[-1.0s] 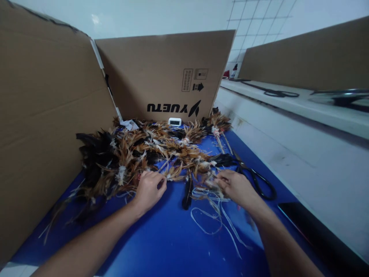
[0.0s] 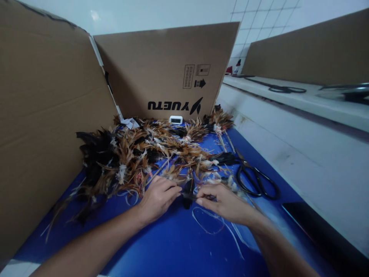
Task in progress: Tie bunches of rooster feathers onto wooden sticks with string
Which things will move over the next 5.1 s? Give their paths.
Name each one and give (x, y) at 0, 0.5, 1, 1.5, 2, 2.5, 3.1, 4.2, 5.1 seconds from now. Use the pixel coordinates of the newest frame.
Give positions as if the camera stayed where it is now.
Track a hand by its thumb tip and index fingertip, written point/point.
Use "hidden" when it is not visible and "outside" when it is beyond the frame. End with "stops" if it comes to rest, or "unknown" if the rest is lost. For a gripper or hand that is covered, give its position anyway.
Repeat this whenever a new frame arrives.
small bunch of brown rooster feathers: (188, 195) (187, 193) (179, 181) (179, 181) (178, 180) (185, 186) (186, 190) (186, 188) (183, 187)
left hand: (178, 195)/(183, 190) (177, 195)/(179, 196) (174, 185)/(175, 191) (173, 185)/(174, 189) (172, 183)/(173, 188) (182, 188)/(181, 192) (185, 193)/(185, 196) (184, 193)/(180, 197) (182, 192)/(179, 195)
right hand: (199, 199)/(200, 205) (201, 193)/(199, 198) (217, 175)/(215, 178) (213, 187)/(219, 193) (213, 175)/(214, 176) (196, 186)/(196, 184) (188, 191)/(188, 189) (218, 168)/(218, 167) (233, 163)/(233, 166)

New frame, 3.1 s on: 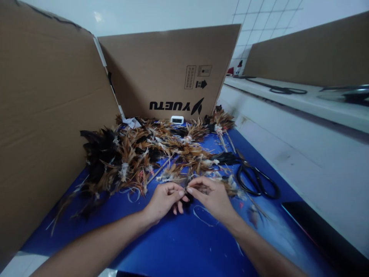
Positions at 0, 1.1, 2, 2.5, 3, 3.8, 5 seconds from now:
right hand: (189, 188)/(189, 186) (219, 167)/(218, 166) (233, 162)/(234, 165) (225, 169)/(222, 163) (205, 185)/(201, 182) (197, 202)/(192, 197) (194, 188)/(191, 192)

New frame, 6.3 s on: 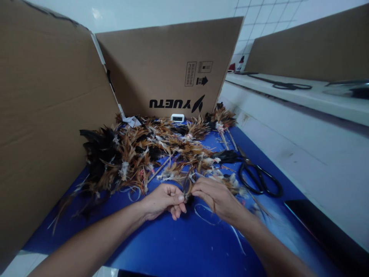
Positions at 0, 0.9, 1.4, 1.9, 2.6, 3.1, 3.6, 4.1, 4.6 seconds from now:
small bunch of brown rooster feathers: (188, 189) (190, 197) (190, 201) (186, 190) (186, 186) stops
left hand: (187, 197)/(183, 205) (188, 202)/(184, 209) (188, 202)/(184, 208) (182, 186)/(181, 192) (186, 193)/(184, 199) (187, 194)/(184, 201) (189, 196)/(185, 202) (189, 196)/(188, 199) (187, 196)/(188, 202)
right hand: (195, 193)/(192, 198) (195, 195)/(190, 201) (192, 197)/(187, 200) (191, 189)/(192, 187) (188, 190)/(186, 196) (187, 192)/(188, 195) (186, 192)/(191, 194) stops

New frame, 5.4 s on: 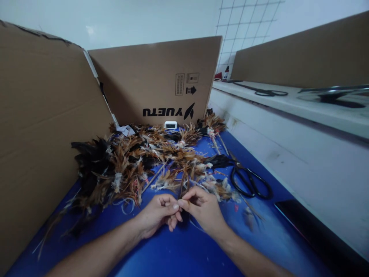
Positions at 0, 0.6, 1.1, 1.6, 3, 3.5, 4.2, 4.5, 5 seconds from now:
small bunch of brown rooster feathers: (182, 195) (176, 186) (175, 186) (175, 186) (177, 186) (177, 186) (177, 187) (182, 195) (187, 197)
left hand: (180, 204)/(178, 210) (172, 192)/(172, 197) (170, 190)/(170, 197) (171, 191)/(170, 197) (172, 191)/(170, 196) (171, 191)/(171, 196) (172, 192)/(172, 196) (177, 200)/(176, 206) (180, 203)/(177, 209)
right hand: (178, 201)/(185, 201) (214, 170)/(213, 168) (211, 175)/(208, 173) (212, 176)/(211, 178) (217, 166)/(219, 168) (207, 183)/(209, 188) (199, 185)/(204, 188) (190, 189)/(194, 189) (183, 197)/(186, 197)

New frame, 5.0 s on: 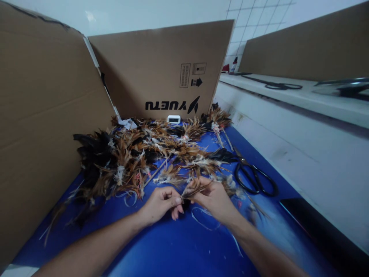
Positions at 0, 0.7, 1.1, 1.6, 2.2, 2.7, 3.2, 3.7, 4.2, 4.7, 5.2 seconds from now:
right hand: (187, 192)/(189, 191) (186, 195)/(186, 196) (201, 183)/(199, 182) (226, 181)/(223, 184) (223, 179)/(221, 182) (220, 174)/(220, 172) (219, 176)/(213, 174) (224, 173)/(218, 174) (198, 184)/(202, 184) (185, 197)/(189, 197) (182, 199)/(186, 201)

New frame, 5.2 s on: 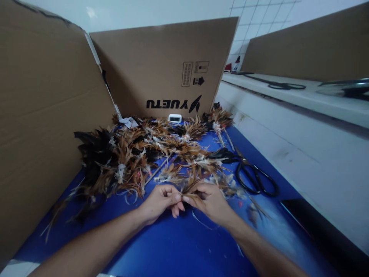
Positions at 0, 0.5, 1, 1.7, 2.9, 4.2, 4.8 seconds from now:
small bunch of brown rooster feathers: (189, 191) (190, 190) (190, 190) (191, 190) (185, 182) stops
right hand: (183, 198)/(187, 200) (182, 197)/(187, 200) (182, 197)/(188, 204) (183, 198)/(185, 202) (215, 178)/(215, 181) (214, 174)/(215, 167) (207, 182)/(202, 166)

